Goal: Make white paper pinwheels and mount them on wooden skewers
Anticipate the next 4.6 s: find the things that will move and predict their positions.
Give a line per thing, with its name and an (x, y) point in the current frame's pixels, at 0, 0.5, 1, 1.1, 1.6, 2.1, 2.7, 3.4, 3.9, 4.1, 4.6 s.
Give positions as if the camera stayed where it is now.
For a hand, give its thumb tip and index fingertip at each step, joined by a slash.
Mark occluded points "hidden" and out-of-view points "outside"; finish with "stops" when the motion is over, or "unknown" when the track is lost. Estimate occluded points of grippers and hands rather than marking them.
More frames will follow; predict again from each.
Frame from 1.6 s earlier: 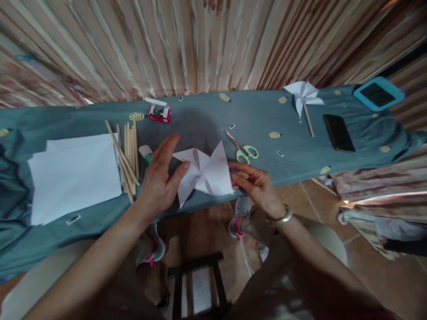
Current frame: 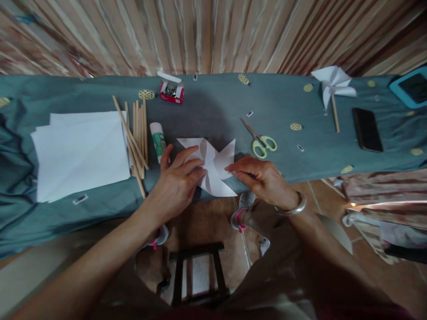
left hand: (195, 177)/(209, 177) (196, 177)/(210, 178) (196, 176)/(208, 178) (196, 176)/(207, 179) (197, 176)/(207, 175) (194, 177)/(212, 174) (195, 177)/(213, 174) (199, 172)/(214, 170) (206, 171)/(213, 169) (205, 169)/(211, 169) (200, 177)/(208, 175)
right hand: (234, 173)/(223, 172) (223, 166)/(213, 153) (218, 165)/(215, 145) (218, 166)/(214, 145) (218, 166)/(214, 146) (217, 165)/(214, 147) (217, 166)/(214, 147) (234, 151)/(226, 141) (224, 144)/(216, 133) (219, 141)/(213, 130) (216, 139)/(211, 130)

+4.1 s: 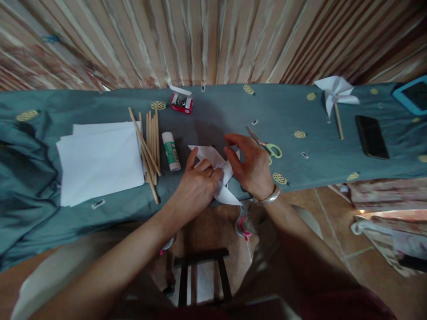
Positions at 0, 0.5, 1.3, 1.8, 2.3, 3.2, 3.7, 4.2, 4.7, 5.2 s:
white paper pinwheel: (220, 171) (218, 173) (220, 171) (220, 171) (218, 169) (218, 172) (218, 172) (217, 173) stops
left hand: (215, 176)/(220, 176) (210, 183)/(217, 181) (212, 179)/(217, 181) (211, 183)/(216, 184) (205, 177)/(218, 171) (215, 168)/(220, 165) (217, 165)/(221, 137) (219, 166)/(215, 136) (187, 183)/(187, 167) (201, 188)/(186, 157)
right hand: (228, 150)/(223, 139) (227, 148)/(221, 140) (180, 105)/(181, 106) (179, 100)/(180, 105) (212, 137)/(216, 143) (246, 161)/(243, 164) (250, 158)/(248, 161) (245, 161)/(243, 163) (257, 156)/(254, 156) (246, 161)/(244, 161)

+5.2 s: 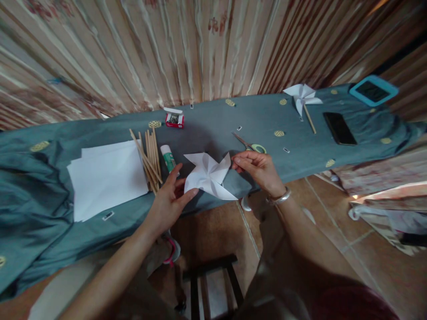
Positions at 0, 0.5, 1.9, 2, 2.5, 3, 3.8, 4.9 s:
white paper pinwheel: (209, 176) (215, 173) (222, 165) (226, 167) (228, 166) (225, 159) (219, 153) (221, 162)
left hand: (199, 189)/(183, 165) (208, 175)/(198, 160) (178, 150)/(192, 153) (185, 154)/(199, 158) (217, 184)/(214, 180) (232, 163)/(221, 155) (214, 156)/(210, 147) (224, 164)/(217, 158)
right hand: (233, 160)/(232, 161) (236, 165)/(234, 166) (247, 149)/(242, 148) (247, 147)/(243, 146) (243, 147)/(241, 147) (242, 140)/(238, 140) (261, 133)/(257, 133) (228, 151)/(226, 154)

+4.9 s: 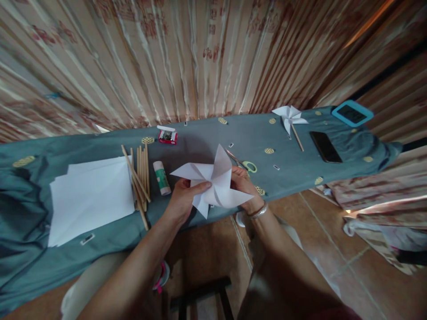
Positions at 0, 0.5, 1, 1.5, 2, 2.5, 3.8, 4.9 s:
white paper pinwheel: (211, 182) (193, 169) (185, 163) (182, 163) (186, 163) (188, 163) (191, 169) (192, 171)
small metal thumbtack: hidden (229, 158) (211, 163) (184, 180) (188, 178) (187, 177) (192, 174) (193, 173)
left hand: (213, 184)/(208, 177) (192, 170)/(185, 164) (183, 164)/(179, 160) (180, 164)/(176, 157) (183, 165)/(176, 155) (186, 165)/(176, 154) (191, 171)/(182, 158) (189, 173)/(180, 152)
right hand: (218, 171)/(216, 173) (233, 163)/(232, 158) (216, 168)/(215, 162) (184, 185)/(184, 181) (189, 182)/(181, 177) (189, 179)/(187, 176) (197, 177)/(195, 172) (198, 176)/(196, 171)

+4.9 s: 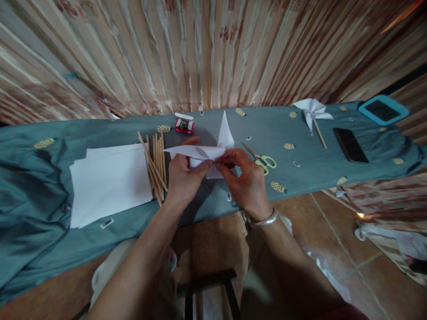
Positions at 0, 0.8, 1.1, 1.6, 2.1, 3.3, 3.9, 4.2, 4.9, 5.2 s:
white paper pinwheel: (213, 160) (213, 160) (212, 160) (212, 160) (212, 160) (215, 160) (217, 161) (218, 162) (222, 164) (222, 166)
left hand: (210, 162)/(200, 140) (210, 163)/(200, 141) (210, 162)/(201, 147) (210, 162)/(201, 146) (210, 163)/(201, 147) (213, 163)/(202, 144) (216, 164)/(203, 145) (215, 165)/(203, 145) (221, 165)/(204, 144) (221, 168)/(204, 144)
right hand: (220, 166)/(218, 160) (219, 165)/(218, 160) (218, 165)/(218, 161) (219, 165)/(217, 161) (219, 165)/(217, 161) (219, 164)/(219, 160) (222, 166)/(220, 162) (222, 166)/(222, 161) (229, 170)/(226, 153) (225, 174)/(224, 165)

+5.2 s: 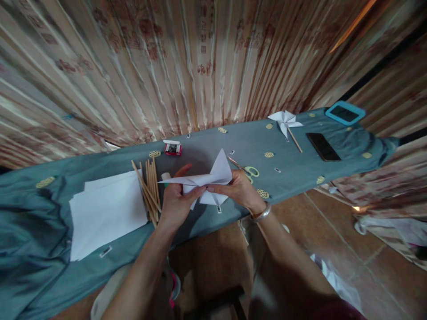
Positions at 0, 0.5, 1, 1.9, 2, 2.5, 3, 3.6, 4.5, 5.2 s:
left hand: (206, 186)/(191, 166) (206, 186)/(190, 165) (206, 186)/(190, 165) (207, 188)/(193, 167) (207, 187)/(192, 167) (206, 188)/(192, 166) (205, 188)/(192, 167) (205, 187)/(191, 166) (204, 186)/(192, 167) (206, 196)/(198, 173)

